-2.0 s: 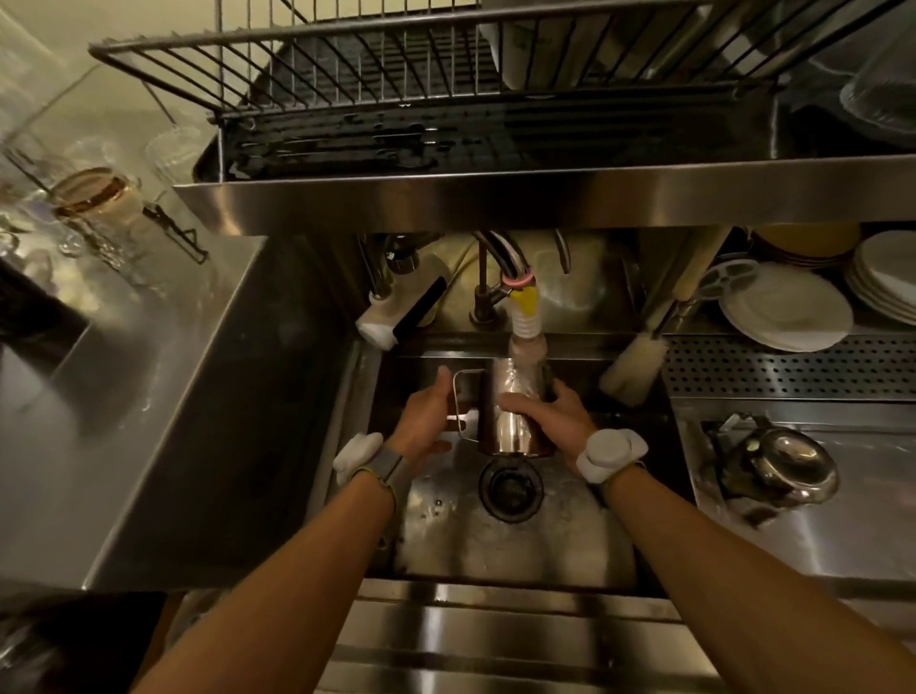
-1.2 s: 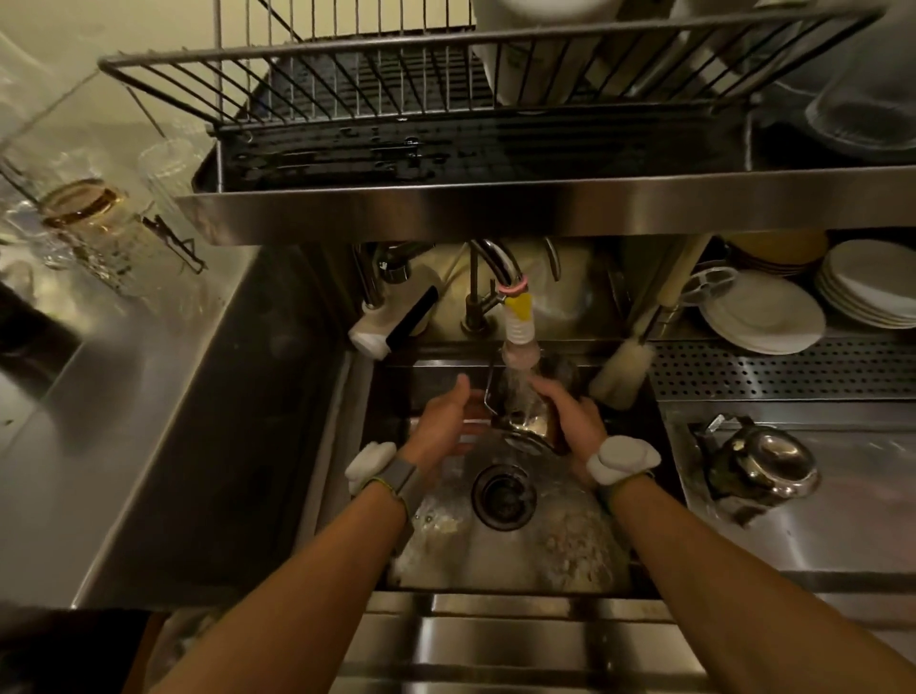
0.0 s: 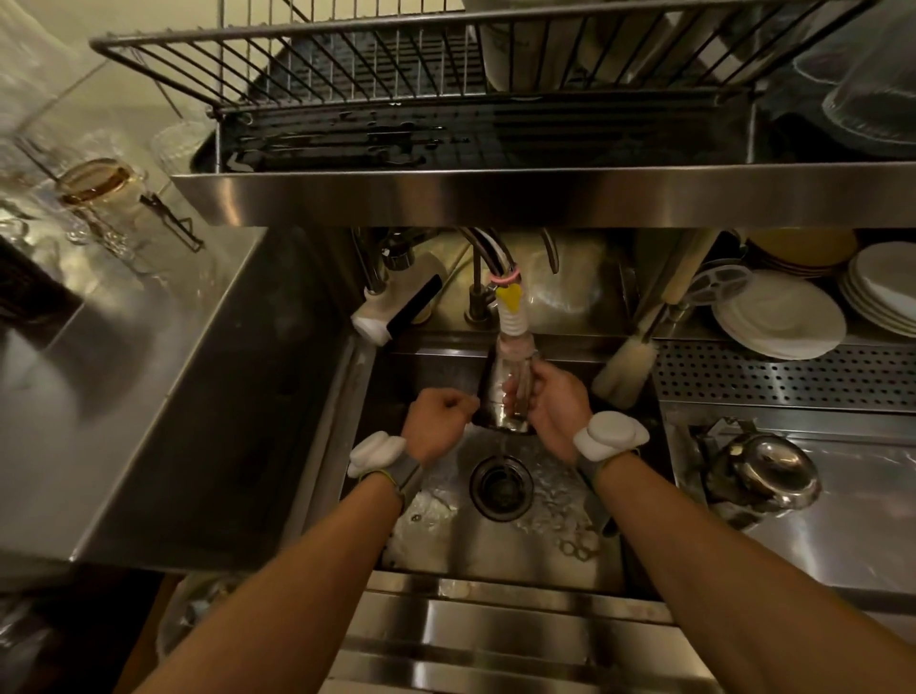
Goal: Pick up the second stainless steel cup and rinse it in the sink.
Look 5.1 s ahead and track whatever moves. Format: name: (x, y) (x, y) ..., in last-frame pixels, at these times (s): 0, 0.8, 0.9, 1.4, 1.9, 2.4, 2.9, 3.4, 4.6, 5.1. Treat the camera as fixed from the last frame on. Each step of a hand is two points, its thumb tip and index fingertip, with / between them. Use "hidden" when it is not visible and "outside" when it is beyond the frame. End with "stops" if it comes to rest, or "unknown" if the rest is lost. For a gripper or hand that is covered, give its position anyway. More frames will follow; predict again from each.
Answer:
stainless steel cup with handle: (510, 392) (499, 402) (506, 386) (503, 392) (497, 394) (516, 389) (509, 398) (513, 392) (517, 401) (529, 384)
left hand: (475, 397)/(479, 409) (464, 390)/(471, 408) (460, 390)/(469, 409) (520, 394)/(508, 383) (480, 344)/(498, 373) (424, 353)/(461, 386) (435, 359)/(470, 392) (445, 362)/(472, 392) (461, 343)/(498, 369) (453, 362)/(473, 389)
right hand: (528, 363)/(506, 374) (517, 363)/(502, 374) (527, 349)/(509, 356) (561, 366)/(555, 376) (547, 355)/(538, 377) (575, 356)/(562, 375) (566, 356)/(547, 378) (571, 357)/(555, 373) (484, 397)/(517, 376) (504, 358)/(540, 366)

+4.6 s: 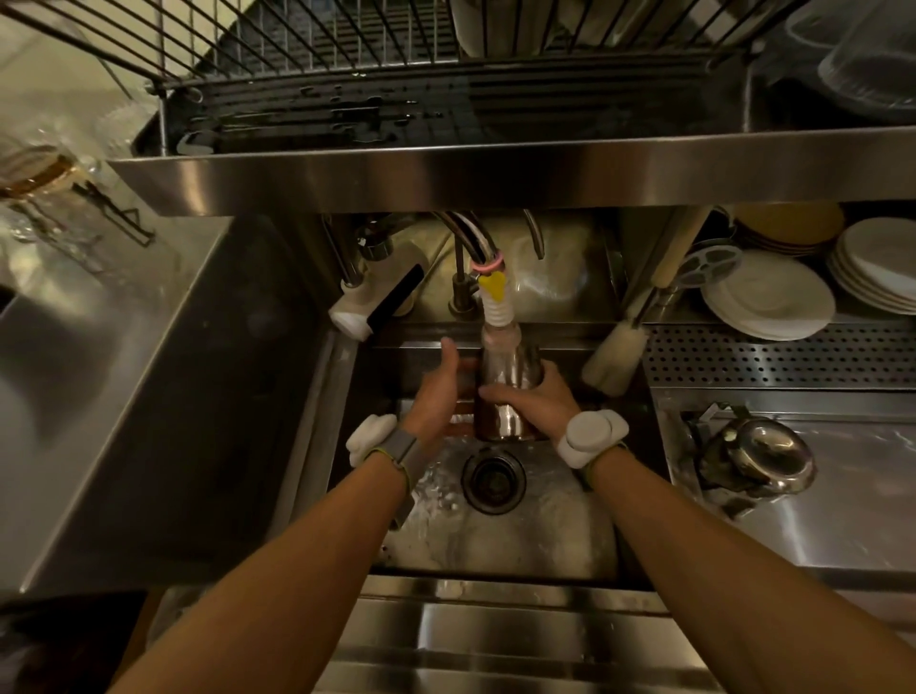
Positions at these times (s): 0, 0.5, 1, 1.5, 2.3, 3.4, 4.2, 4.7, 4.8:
stainless steel cup with handle: (507, 393) (518, 376) (493, 397) (491, 384) (520, 383) (492, 396) (501, 388) stops
left hand: (446, 336)/(486, 361) (438, 356)/(461, 382) (478, 348)/(491, 375) (475, 358)/(506, 376) (457, 384)/(457, 404) (447, 364)/(449, 375) (439, 252)/(418, 254) (428, 261)/(406, 239) (427, 260)/(409, 234)
right hand: (472, 391)/(506, 367) (491, 350)/(529, 356) (493, 341)/(487, 373) (464, 431)/(510, 344) (490, 409)/(527, 341) (476, 423)/(506, 351) stops

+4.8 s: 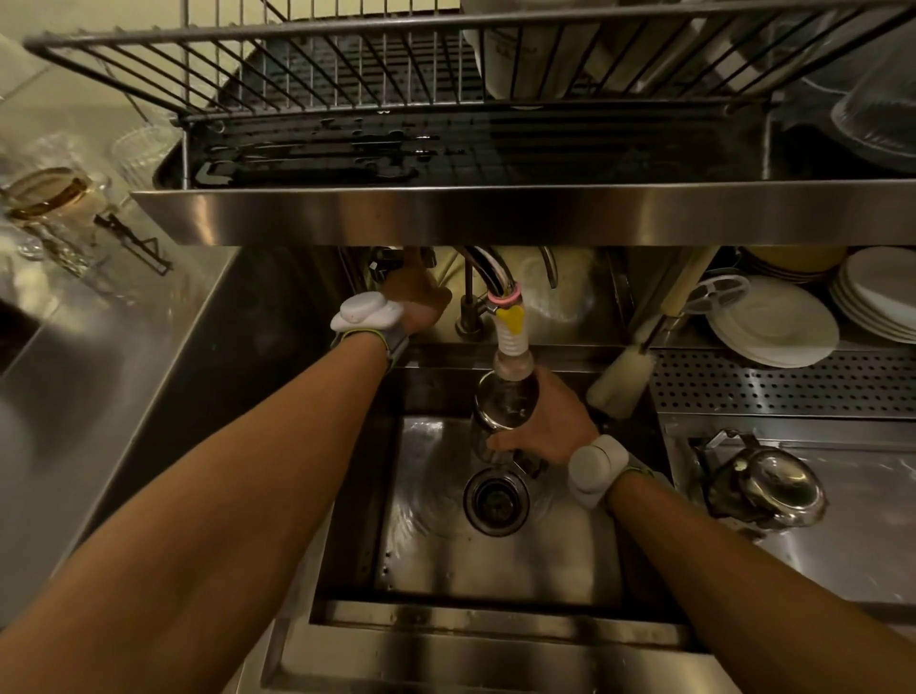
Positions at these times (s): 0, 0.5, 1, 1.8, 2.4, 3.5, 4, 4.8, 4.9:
stainless steel cup with handle: (505, 414) (510, 418) (512, 469) (505, 424) (506, 415) (498, 480) (504, 431) (508, 464) (519, 467)
left hand: (437, 284)/(418, 258) (443, 338)/(428, 319) (493, 424)/(510, 440) (466, 363)/(464, 379) (433, 281)/(427, 264) (490, 414)/(506, 441) (482, 391)/(492, 391) (490, 400)/(526, 451) (500, 403)/(533, 456)
right hand: (484, 443)/(511, 371) (486, 449)/(525, 376) (503, 447)/(517, 424) (478, 461)/(509, 379) (474, 451)/(508, 376) (495, 433)/(481, 448) (509, 414)/(508, 393) (483, 502)/(522, 417) (495, 509)/(528, 415)

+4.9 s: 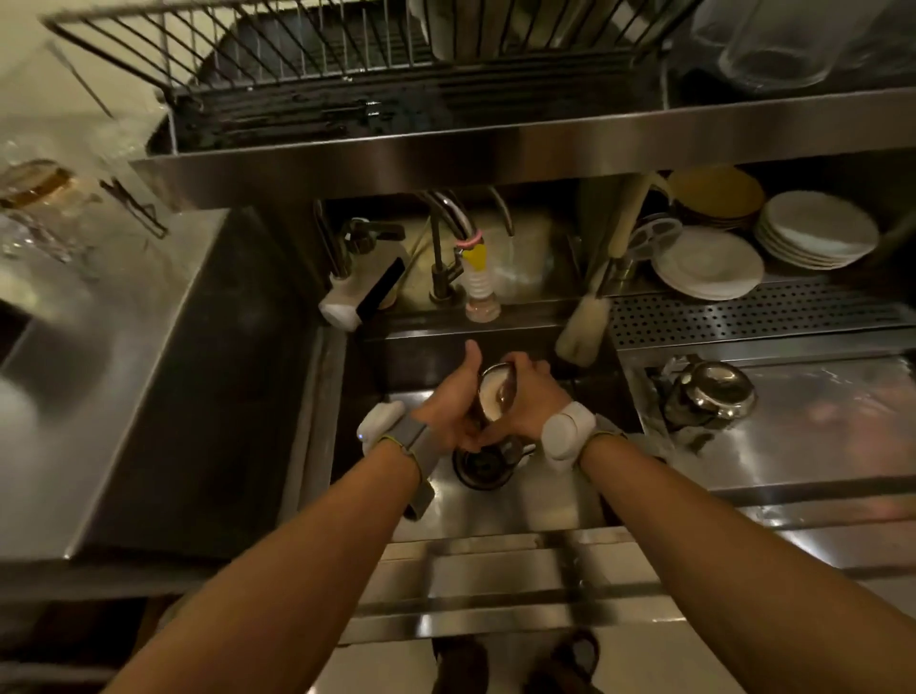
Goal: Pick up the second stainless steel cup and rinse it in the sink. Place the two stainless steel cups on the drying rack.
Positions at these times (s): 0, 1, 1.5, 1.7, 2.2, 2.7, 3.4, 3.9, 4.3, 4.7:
stainless steel cup with handle: (498, 402) (884, 353) (870, 382) (857, 377) (631, 372) (522, 357) (529, 381) (517, 388) (514, 403) (512, 418)
stainless steel cup with handle: (710, 395) (710, 395) (721, 406) (735, 381) (526, 405) (415, 373) (422, 370) (433, 394) (438, 422) (433, 421)
left hand: (475, 345)/(509, 392) (803, 414)/(767, 341) (766, 423)/(720, 363) (791, 400)/(732, 329) (579, 439)/(524, 362) (444, 402)/(406, 346) (451, 391)/(420, 341) (462, 426)/(435, 374) (462, 445)/(429, 395) (459, 426)/(420, 388)
right hand: (480, 440)/(501, 359) (870, 377)/(873, 271) (858, 400)/(861, 314) (844, 402)/(848, 313) (612, 402)/(615, 309) (511, 390)/(538, 315) (517, 412)/(542, 348) (510, 425)/(530, 355) (508, 440)/(523, 370) (498, 454)/(507, 374)

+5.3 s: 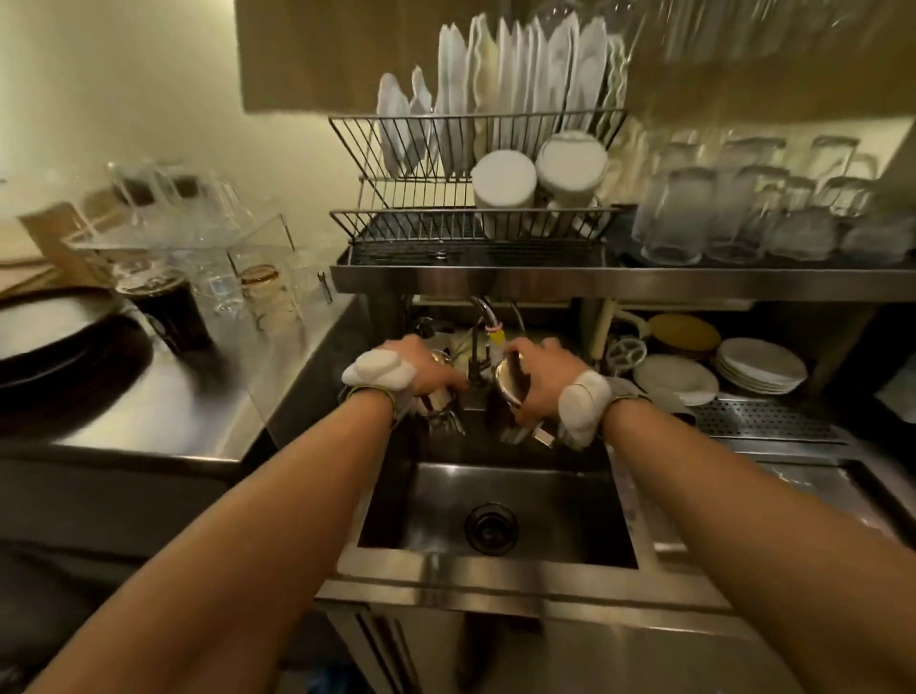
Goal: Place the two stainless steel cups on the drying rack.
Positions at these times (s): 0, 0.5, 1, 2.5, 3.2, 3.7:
stainless steel cup with handle: (511, 393) (484, 231) (408, 128) (417, 182) stops
stainless steel cup with handle: (437, 388) (373, 225) (336, 144) (372, 186) stops
left hand: (470, 380)/(431, 368) (408, 180)/(367, 193) (359, 94)/(323, 117) (378, 175)/(361, 193) (387, 167)/(360, 189) (393, 165)/(358, 186)
right hand: (515, 425)/(505, 349) (497, 261)/(467, 160) (422, 150)/(389, 52) (402, 191)/(401, 146) stops

